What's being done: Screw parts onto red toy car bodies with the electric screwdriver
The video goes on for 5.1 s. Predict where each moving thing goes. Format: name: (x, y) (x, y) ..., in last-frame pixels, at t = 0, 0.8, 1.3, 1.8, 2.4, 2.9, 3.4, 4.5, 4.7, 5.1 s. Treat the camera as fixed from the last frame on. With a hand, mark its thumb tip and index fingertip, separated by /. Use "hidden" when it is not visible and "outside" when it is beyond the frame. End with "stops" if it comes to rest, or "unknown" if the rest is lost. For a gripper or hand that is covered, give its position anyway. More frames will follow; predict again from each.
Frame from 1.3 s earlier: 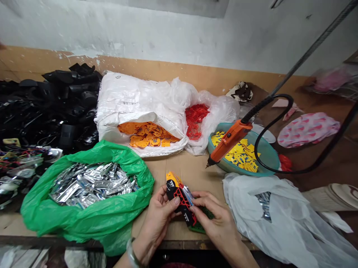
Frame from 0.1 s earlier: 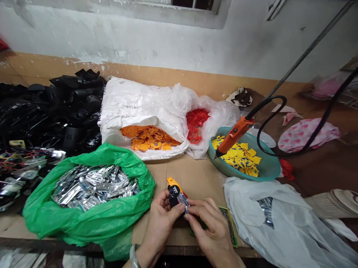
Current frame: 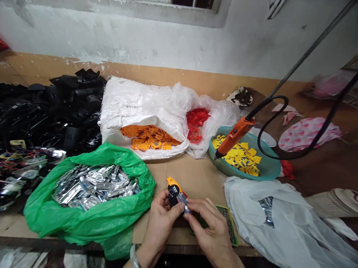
red and orange toy car body: (177, 196) (179, 209) (179, 218) (180, 221) (184, 221) (183, 221) (184, 224) (180, 220) stops
orange electric screwdriver: (235, 135) (228, 144) (261, 196) (254, 201) (284, 192) (246, 187) (242, 189) (259, 201) stops
chrome side trim piece: (183, 201) (176, 204) (176, 212) (177, 215) (183, 217) (185, 217) (185, 219) (176, 211) stops
left hand: (187, 201)/(180, 195) (182, 206)/(180, 198) (182, 213)/(178, 207) (183, 216)/(179, 209) (188, 218)/(186, 211) (188, 218)/(187, 211) (189, 219)/(186, 215) (184, 215)/(181, 208) stops
right hand: (189, 211)/(185, 210) (219, 154)/(232, 142) (229, 189)/(232, 185) (225, 195)/(227, 191) (240, 188)/(237, 181) (209, 190)/(207, 181) (204, 193)/(204, 184) (226, 194)/(228, 189) stops

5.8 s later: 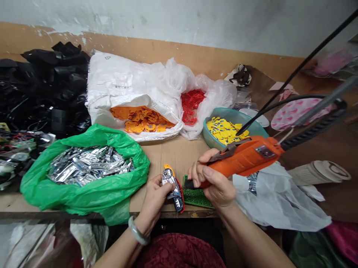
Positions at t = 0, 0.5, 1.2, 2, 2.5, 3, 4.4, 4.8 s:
red and orange toy car body: (174, 189) (174, 190) (173, 192) (115, 213) (92, 219) (124, 198) (147, 189) (149, 187)
orange electric screwdriver: (241, 159) (229, 163) (228, 170) (214, 120) stops
chrome side trim piece: (171, 185) (173, 185) (174, 185) (102, 216) hidden hidden hidden hidden
chrome side trim piece: hidden hidden hidden hidden hidden (138, 175) (154, 178) (157, 177)
left hand: (176, 183)/(175, 182) (176, 185)/(175, 181) (179, 184)/(177, 182) (106, 222)/(126, 194) (84, 219)/(86, 208) (116, 194)/(122, 188) (144, 190)/(147, 178) (148, 186)/(150, 175)
right hand: (205, 167)/(204, 161) (196, 171)/(195, 164) (191, 178)/(192, 174) (130, 162)/(122, 165) (114, 164)/(107, 165) (142, 176)/(142, 179) (162, 184)/(154, 179) (159, 186)/(157, 181)

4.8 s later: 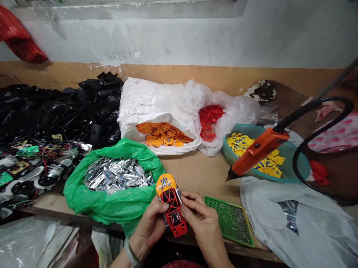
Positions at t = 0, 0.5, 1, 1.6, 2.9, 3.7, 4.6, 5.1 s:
red and orange toy car body: (171, 205) (177, 200) (176, 195) (177, 196) (187, 224) (190, 223) (202, 216) (193, 223)
orange electric screwdriver: (256, 153) (256, 153) (256, 153) (256, 153) (276, 171) (294, 205) (338, 211) hidden
chrome side trim piece: (180, 196) (185, 197) (180, 200) (181, 201) (186, 220) (189, 218) (199, 210) (193, 220)
left hand: (170, 204)/(171, 192) (175, 194)/(176, 185) (183, 195)/(177, 189) (182, 194)/(177, 190) (193, 218)/(193, 209) (196, 217)/(195, 210) (208, 211)/(206, 203) (199, 220)/(196, 207)
right hand: (181, 207)/(180, 200) (186, 207)/(184, 198) (181, 210)/(181, 200) (183, 206)/(181, 201) (234, 171)/(237, 160) (242, 194)/(244, 191) (262, 192)/(264, 187) (233, 191)/(231, 183)

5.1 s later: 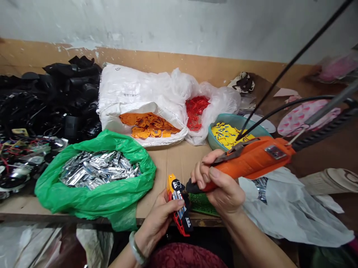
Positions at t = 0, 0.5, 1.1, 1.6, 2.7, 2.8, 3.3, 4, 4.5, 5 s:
red and orange toy car body: (179, 205) (179, 204) (178, 205) (174, 203) (178, 198) stops
orange electric screwdriver: (246, 162) (238, 160) (241, 165) (251, 178) (276, 170) (271, 169) (245, 169) (248, 170) (245, 171) (245, 173)
left hand: (184, 202)/(182, 191) (185, 201)/(183, 189) (186, 201)/(182, 191) (181, 198)/(178, 194) (183, 193)/(180, 189) stops
right hand: (211, 169)/(210, 162) (205, 168)/(204, 162) (200, 175)/(202, 169) (224, 177)/(226, 173) (235, 172)/(235, 167) (233, 172)/(232, 167) (212, 176)/(212, 169) (213, 177)/(212, 171) (210, 179)/(210, 173) (207, 181)/(208, 175)

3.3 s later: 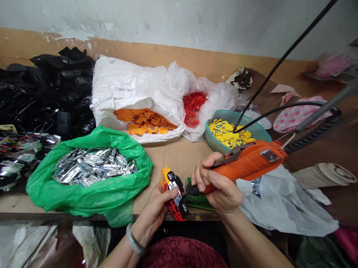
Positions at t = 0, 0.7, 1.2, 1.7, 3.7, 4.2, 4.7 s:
red and orange toy car body: (174, 194) (174, 194) (173, 195) (173, 194) hidden hidden (176, 176)
orange electric screwdriver: (242, 165) (244, 166) (241, 167) (241, 169) (231, 120) stops
right hand: (208, 172)/(209, 166) (209, 173)/(208, 167) (206, 176)/(206, 169) (203, 177)/(205, 171) (230, 153)/(223, 153) (223, 139)/(223, 137) (244, 132)/(242, 136)

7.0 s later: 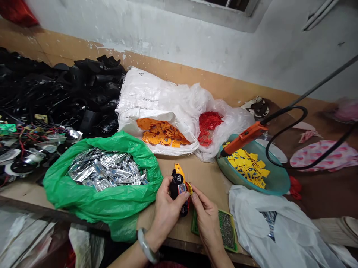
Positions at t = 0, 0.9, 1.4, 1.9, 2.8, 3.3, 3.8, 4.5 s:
red and orange toy car body: (180, 190) (181, 190) (175, 193) (172, 204) (181, 210) (181, 209) (180, 221) (183, 222)
orange electric screwdriver: (243, 139) (243, 139) (243, 139) (243, 139) (243, 139) (243, 139) (257, 160) (282, 222)
chrome side trim piece: (182, 189) (183, 189) (173, 195) hidden hidden hidden hidden hidden
yellow toy car roof panel: (190, 188) (190, 187) (183, 194) (175, 203) (181, 211) (181, 208) (180, 220) (184, 220)
left hand: (190, 190)/(181, 184) (190, 192)/(180, 182) (180, 196)/(174, 184) (178, 205)/(172, 189) (176, 195)/(182, 193) (191, 215)/(186, 196) (189, 222)/(183, 208) (194, 223)/(185, 208)
right hand: (192, 193)/(188, 184) (192, 192)/(187, 185) (184, 202)/(182, 192) (179, 210)/(179, 199) (184, 203)/(185, 196) (188, 204)/(186, 200) (237, 165)/(255, 154) (241, 206)/(243, 202)

